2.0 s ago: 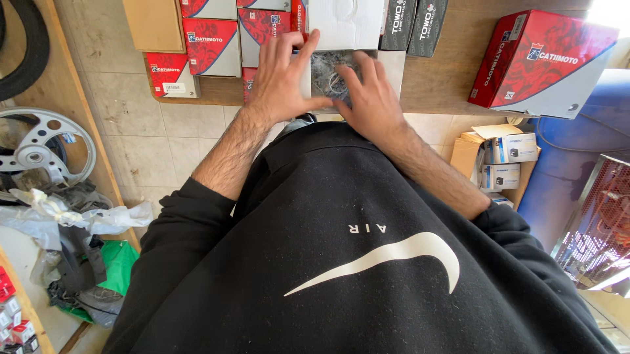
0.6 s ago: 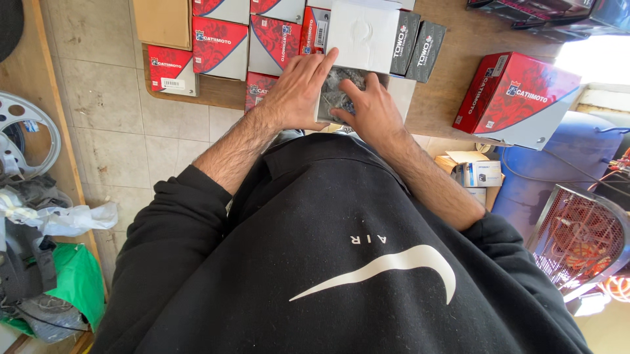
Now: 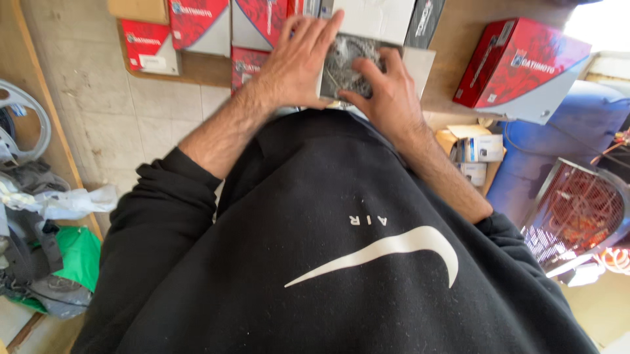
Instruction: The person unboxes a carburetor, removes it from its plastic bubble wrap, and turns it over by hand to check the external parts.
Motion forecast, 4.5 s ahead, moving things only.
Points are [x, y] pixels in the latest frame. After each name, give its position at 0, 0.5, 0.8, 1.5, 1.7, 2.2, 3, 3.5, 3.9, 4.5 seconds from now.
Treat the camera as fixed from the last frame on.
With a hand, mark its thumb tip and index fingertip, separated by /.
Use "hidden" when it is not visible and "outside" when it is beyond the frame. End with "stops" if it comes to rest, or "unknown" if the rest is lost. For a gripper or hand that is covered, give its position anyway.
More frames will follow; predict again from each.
silver metal carburetor: [349, 67] [380, 68] [434, 58] [430, 99] [424, 102] [445, 101] [467, 108] [451, 111] [426, 111] [429, 123]
clear bubble wrap bag: [348, 63] [378, 66] [430, 57] [425, 94] [422, 101] [473, 102] [475, 105] [456, 114] [431, 119] [445, 129]
open white cardboard box: [359, 63] [353, 69] [345, 50] stops
left hand: [338, 105]/[338, 12] [342, 111]/[345, 24] [329, 96]/[317, 4] [423, 121]/[405, 72] [411, 96]/[400, 66] [456, 104]/[391, 92] [468, 94]/[418, 67] [461, 110]/[432, 63] [430, 83]/[415, 89] [447, 113]/[417, 100]
right hand: [339, 95]/[357, 66] [366, 95]/[396, 71] [426, 84]/[455, 66] [407, 124]/[461, 78] [438, 134]/[478, 88] [563, 112]/[580, 113] [492, 117]/[483, 131] [422, 152]/[452, 97] [395, 152]/[442, 86] [418, 169]/[441, 101]

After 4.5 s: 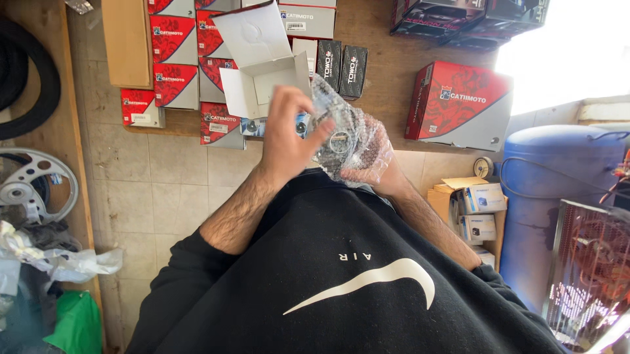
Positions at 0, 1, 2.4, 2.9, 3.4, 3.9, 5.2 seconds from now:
silver metal carburetor: [340, 136] [398, 123] [405, 142] [441, 138] [458, 112] [468, 108] [468, 108]
clear bubble wrap bag: [351, 138] [402, 118] [383, 120] [377, 75] [369, 88] [392, 107] [398, 123]
small black rubber cap: hidden hidden hidden hidden [337, 52] [354, 70] hidden
left hand: [336, 117]/[313, 110] [366, 123]/[359, 127] [388, 69]/[376, 73] [355, 32]/[352, 26] [339, 54]/[334, 49] [356, 73]/[354, 66] [378, 100]/[379, 95]
right hand: [343, 181]/[354, 120] [395, 157]/[399, 119] [417, 176]/[410, 128] [446, 169]/[456, 122] [456, 136]/[481, 100] [451, 126]/[443, 119] [376, 105]/[378, 101]

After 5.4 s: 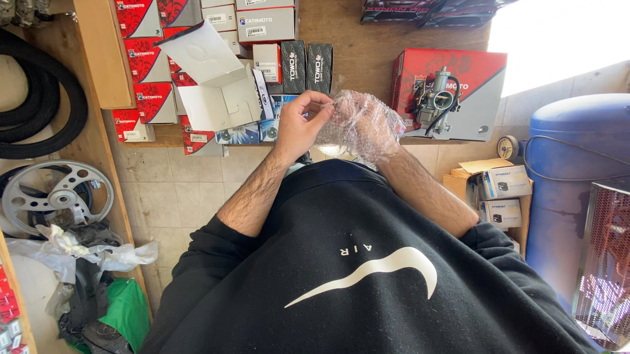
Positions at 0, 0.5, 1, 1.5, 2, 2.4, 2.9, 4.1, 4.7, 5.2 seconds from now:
silver metal carburetor: [436, 100] [436, 100] [436, 100] [436, 100] [435, 99] [427, 114] [365, 170] [349, 170] [347, 175] [345, 179]
clear bubble wrap bag: [360, 124] [340, 118] [330, 105] [318, 91] stops
small black rubber cap: hidden hidden [385, 120] [395, 130] [376, 117] [367, 116] [343, 147] [321, 140] [319, 150] [317, 153]
left hand: [331, 109]/[331, 102] [306, 93]/[309, 88] unknown
right hand: [334, 108]/[335, 106] [336, 107]/[339, 103] [385, 125]/[388, 120] [392, 134]/[413, 125] [408, 121]/[455, 82] [400, 136]/[445, 94] [348, 193]/[373, 143] [337, 197]/[344, 142] [342, 206]/[340, 148] [340, 210]/[339, 150]

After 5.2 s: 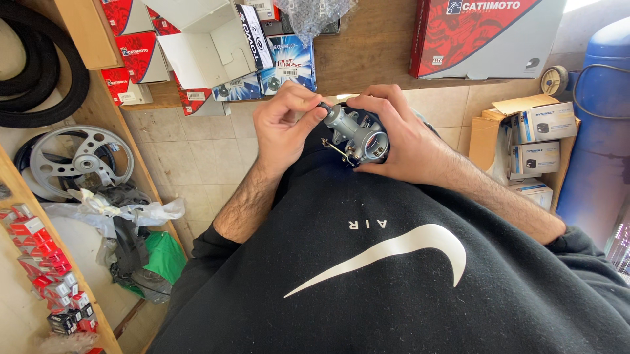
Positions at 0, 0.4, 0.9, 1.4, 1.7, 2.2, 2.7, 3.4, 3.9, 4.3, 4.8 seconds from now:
silver metal carburetor: [359, 136] [359, 134] [354, 138] [356, 141] [356, 142] [352, 147] [347, 146] [347, 142] [350, 140] [349, 132] [357, 91]
small black rubber cap: [325, 107] [326, 103] [318, 109] [320, 112] [320, 118] [316, 126] [312, 126] [311, 120] [315, 119] [316, 104] [347, 21]
left hand: [329, 106]/[324, 99] [328, 105]/[325, 100] [319, 110]/[320, 95] [320, 117]/[324, 110] [322, 122]/[324, 115] [320, 129]/[321, 124] [314, 127]/[315, 127] [310, 114]/[307, 118] [311, 115]/[313, 119] [307, 116]/[313, 93] [342, 95]/[336, 51]
right hand: [354, 171]/[351, 101] [357, 172]/[352, 99] [356, 172]/[345, 103] [356, 176]/[346, 109] [356, 176]/[345, 111] [356, 176]/[339, 115] [351, 175]/[335, 115] [351, 172]/[337, 113] [353, 172]/[338, 111] [352, 167]/[346, 93] [350, 128]/[381, 36]

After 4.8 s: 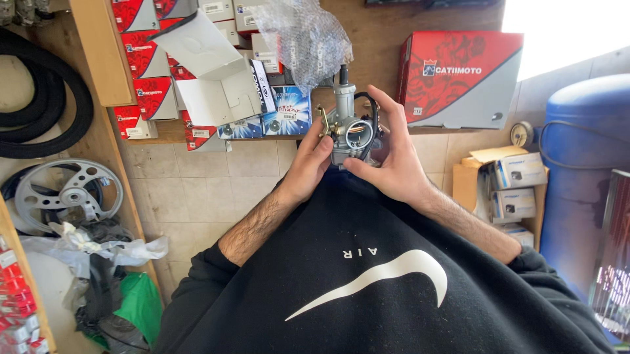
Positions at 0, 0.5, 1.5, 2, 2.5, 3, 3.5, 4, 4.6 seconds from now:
silver metal carburetor: [351, 130] [337, 130] [364, 116] [356, 127] [359, 125] [355, 133] [356, 136] [352, 134] [368, 122]
small black rubber cap: [344, 75] [331, 65] [352, 54] [348, 69] [353, 66] [344, 77] [345, 80] [337, 83] [362, 72]
left hand: [339, 133]/[333, 98] [302, 131]/[322, 100] [342, 143]/[333, 132] [328, 124]/[325, 124] [333, 140]/[327, 137] [327, 128]/[321, 135] [325, 129]/[314, 138] [324, 120]/[320, 130] [340, 146]/[330, 146]
right hand: [345, 162]/[371, 87] [352, 165]/[372, 104] [357, 155]/[388, 90] [348, 163]/[377, 106] [355, 158]/[384, 104] [353, 168]/[374, 111] [352, 171]/[372, 120] [352, 168]/[366, 124] [361, 156]/[385, 107]

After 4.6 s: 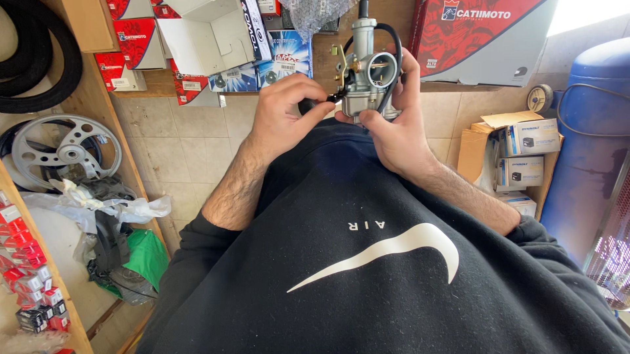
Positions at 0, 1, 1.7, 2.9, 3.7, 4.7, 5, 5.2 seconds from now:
silver metal carburetor: [368, 73] [360, 81] [373, 87] [374, 94] [373, 92] [349, 94] [323, 100] [315, 95]
small black rubber cap: [363, 9] [336, 15] [346, 22] [356, 30] [357, 32] [333, 34] [294, 42] [281, 36]
left hand: [336, 101]/[325, 101] [360, 119]/[336, 59] [378, 126]/[352, 67] [374, 135]/[351, 72] [353, 113]/[339, 81] [324, 127]/[329, 63] [317, 91]/[320, 66] [293, 92]/[315, 60]
right hand: [358, 113]/[389, 54] [400, 78]/[355, 74] [415, 70]/[365, 68] [414, 102]/[364, 86] [407, 96]/[351, 69] [336, 132]/[367, 56] [329, 136]/[350, 72] [358, 110]/[372, 70]

